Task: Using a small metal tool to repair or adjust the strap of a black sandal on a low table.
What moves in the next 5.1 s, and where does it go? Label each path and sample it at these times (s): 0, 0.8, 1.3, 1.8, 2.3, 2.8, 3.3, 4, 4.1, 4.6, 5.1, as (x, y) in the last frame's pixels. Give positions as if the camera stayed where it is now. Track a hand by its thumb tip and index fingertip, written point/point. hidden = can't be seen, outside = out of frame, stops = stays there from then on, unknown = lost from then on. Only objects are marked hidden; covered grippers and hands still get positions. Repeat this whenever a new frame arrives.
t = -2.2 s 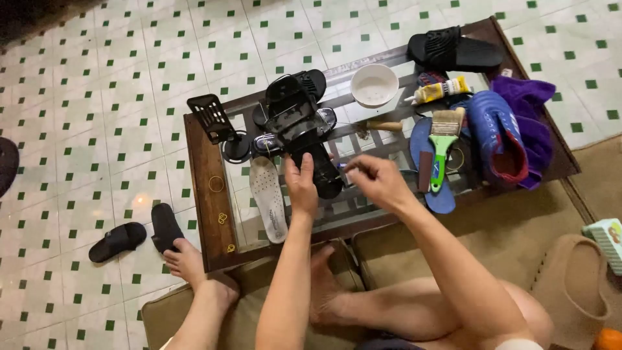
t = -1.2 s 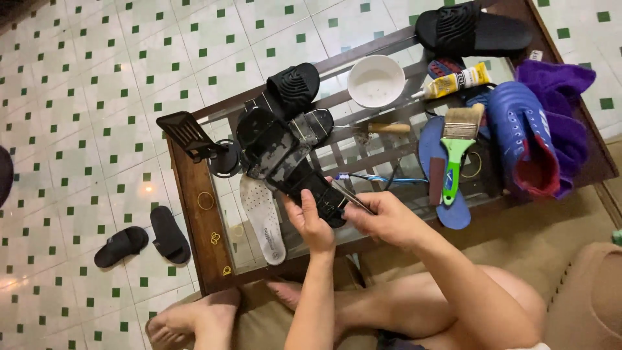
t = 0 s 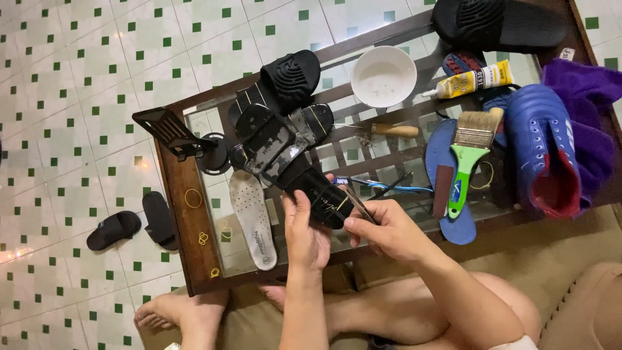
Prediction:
black sandal with worn grey straps: (290, 165) (284, 165) (296, 173) (312, 172) (309, 175) (302, 174) (302, 174) (302, 177) (302, 178) (295, 175) (301, 175)
metal tweezers: (361, 205) (358, 223) (369, 209) (355, 243) (343, 231) (346, 235) (346, 237) (361, 220) (363, 221) (359, 228) (353, 225)
left hand: (292, 193)/(299, 178) (338, 225)/(301, 184) (341, 237)/(312, 193) (348, 248)/(328, 202) (340, 245)/(326, 201) (342, 235)/(325, 213) (340, 236)/(320, 204) (330, 245)/(317, 199) (329, 247)/(317, 200) (332, 244)/(306, 199) (332, 240)/(315, 200)
right hand: (350, 225)/(351, 234) (349, 237)/(352, 252) (390, 207)/(379, 216) (368, 239)/(351, 226) (358, 237)/(350, 230) (350, 237)/(352, 239) (361, 242)/(352, 231) (369, 227)/(356, 215) (377, 222)/(368, 218) (375, 237)/(371, 227) (369, 229)/(367, 224)

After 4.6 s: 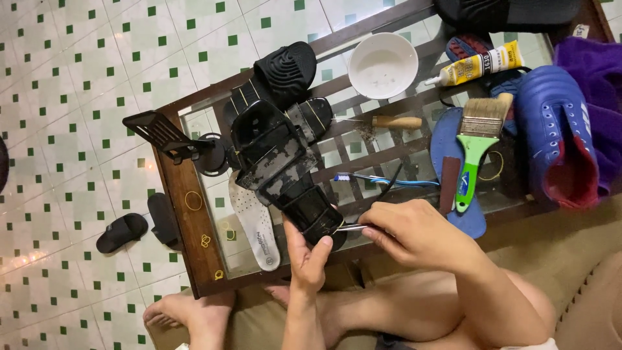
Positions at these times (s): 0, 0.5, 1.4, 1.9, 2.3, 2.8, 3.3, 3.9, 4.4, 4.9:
black sandal with worn grey straps: (286, 173) (292, 172) (297, 174) (302, 173) (306, 172) (301, 168) (300, 162) (303, 164) (316, 169) (303, 170)
metal tweezers: (353, 227) (346, 224) (351, 225) (353, 225) (352, 224) (348, 208) (356, 205) (349, 216) (356, 204) (357, 218)
left hand: (326, 242)/(298, 198) (327, 238)/(308, 198) (323, 240)/(312, 199) (327, 241)/(314, 197) (335, 235)/(323, 205) (331, 232)/(321, 202) (326, 228)/(315, 191) (333, 228)/(324, 197) (337, 234)/(331, 206) (329, 234)/(320, 197)
right hand: (370, 235)/(365, 226) (363, 227)/(360, 223) (366, 228)/(365, 221) (369, 228)/(368, 221) (366, 221)/(365, 226) (374, 211)/(355, 199) (370, 206)/(366, 202) (363, 218)/(359, 215) (382, 209)/(365, 199) (371, 219)/(370, 215)

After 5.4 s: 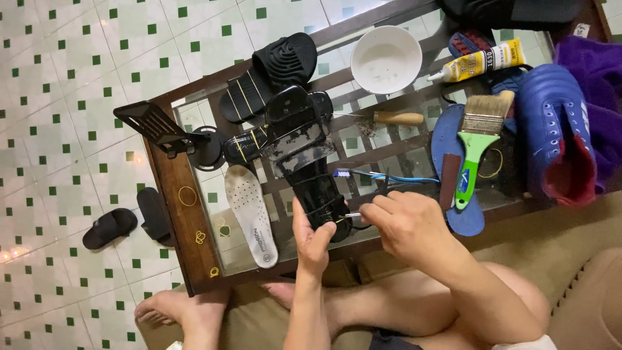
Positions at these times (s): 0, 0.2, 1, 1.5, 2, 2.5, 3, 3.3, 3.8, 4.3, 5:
black sandal with worn grey straps: (305, 161) (315, 167) (302, 168) (307, 168) (311, 172) (318, 174) (301, 170) (294, 170) (300, 168) (303, 171) (290, 173)
metal tweezers: (355, 215) (361, 195) (357, 217) (365, 198) (397, 176) (404, 216) (421, 187) (355, 220) (350, 215) (352, 214) (353, 234)
left hand: (335, 227)/(326, 194) (334, 231)/(325, 196) (327, 228)/(317, 197) (332, 231)/(319, 196) (334, 241)/(325, 204) (327, 240)/(323, 195) (325, 237)/(315, 196) (333, 232)/(315, 199) (336, 232)/(320, 201) (328, 228)/(305, 190) (325, 230)/(304, 189)
right hand: (366, 214)/(365, 213) (380, 204)/(368, 195) (370, 218)/(367, 212) (383, 207)/(371, 205) (407, 174)/(402, 172) (430, 224)/(417, 213) (446, 193)/(438, 172) (369, 220)/(379, 238) (367, 216)/(375, 241) (365, 211)/(366, 227) (370, 226)/(371, 237)

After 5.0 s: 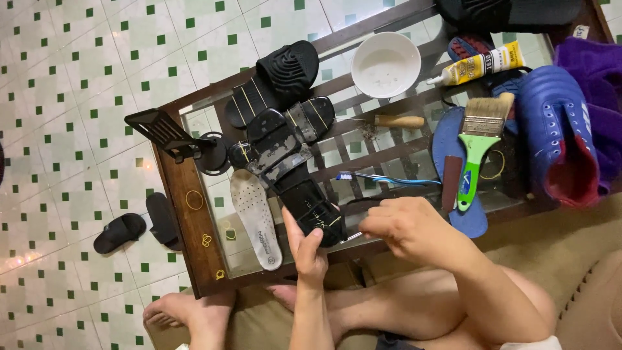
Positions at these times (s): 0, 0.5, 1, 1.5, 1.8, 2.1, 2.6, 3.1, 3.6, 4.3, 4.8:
black sandal with worn grey straps: (291, 176) (291, 174) (300, 172) (309, 171) (315, 173) (310, 173) (302, 175) (307, 176) (306, 175) (297, 172) (303, 174)
metal tweezers: (354, 235) (360, 240) (356, 237) (354, 249) (359, 255) (364, 253) (358, 256) (364, 247) (378, 229) (356, 225) (349, 226)
left hand: (325, 232)/(305, 192) (335, 233)/(310, 199) (342, 244)/(318, 203) (345, 240)/(319, 200) (346, 244)/(327, 202) (342, 247)/(323, 206) (337, 241)/(319, 210) (334, 249)/(314, 201) (337, 246)/(315, 202) (329, 240)/(312, 202) (326, 241)/(312, 201)
right hand: (370, 227)/(371, 239) (382, 230)/(389, 242) (366, 237)/(351, 227) (358, 235)/(352, 230) (355, 231)/(356, 224) (352, 240)/(353, 235) (351, 243)/(348, 238) (354, 239)/(355, 235) (368, 249)/(361, 228) (371, 225)/(374, 218) (362, 211)/(369, 215)

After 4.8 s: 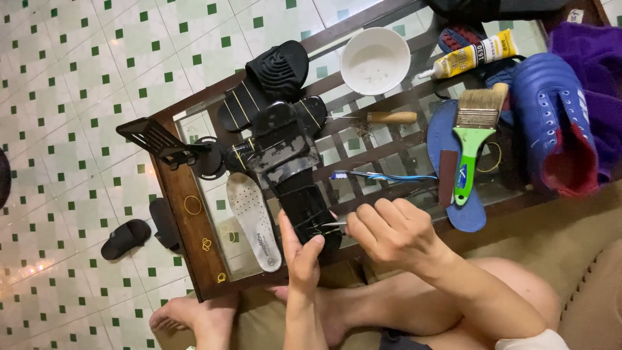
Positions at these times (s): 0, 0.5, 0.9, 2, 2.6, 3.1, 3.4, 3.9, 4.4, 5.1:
metal tweezers: (336, 226) (345, 222) (345, 224) (345, 224) (355, 214) (344, 225) (361, 196) (362, 202) (344, 228) (392, 180)
right hand: (349, 210)/(356, 214) (359, 221)/(364, 216) (357, 224)/(362, 220) (360, 223)/(365, 221) (369, 211)/(379, 216) (358, 220)/(369, 229) (371, 199)/(374, 209) (381, 198)/(391, 204) (359, 221)/(369, 234) (407, 168)/(405, 174)

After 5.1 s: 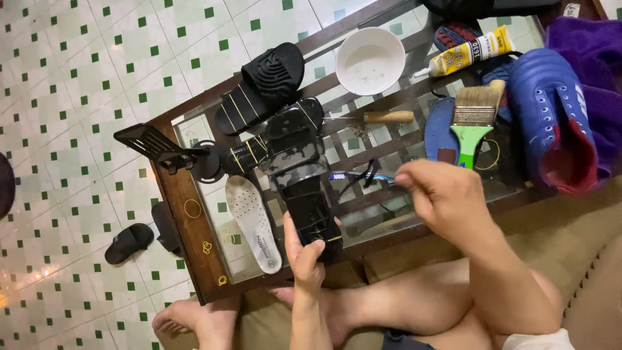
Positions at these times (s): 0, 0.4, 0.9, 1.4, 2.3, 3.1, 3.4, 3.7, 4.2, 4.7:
black sandal with worn grey straps: (302, 182) (293, 178) (292, 178) (299, 178) (289, 181) (290, 179) (290, 179) (289, 178) (283, 178) (291, 178)
metal tweezers: (391, 180) (435, 156) (347, 226) (343, 218) (344, 243) (347, 244) (349, 245) (350, 245) (368, 242) (350, 243)
left hand: (324, 244)/(307, 204) (319, 244)/(303, 201) (321, 242)/(304, 200) (324, 241)/(306, 200) (301, 227)/(299, 201) (305, 242)/(297, 200) (318, 244)/(299, 202) (329, 241)/(304, 202) (329, 247)/(303, 205) (339, 246)/(308, 205)
right hand: (406, 168)/(404, 174) (460, 158)/(462, 164) (368, 227)/(362, 226) (361, 220)/(364, 223) (364, 238)/(359, 233) (370, 245)/(364, 240) (374, 245)/(367, 240) (369, 247)/(368, 242) (383, 247)/(384, 241) (359, 239)/(344, 229)

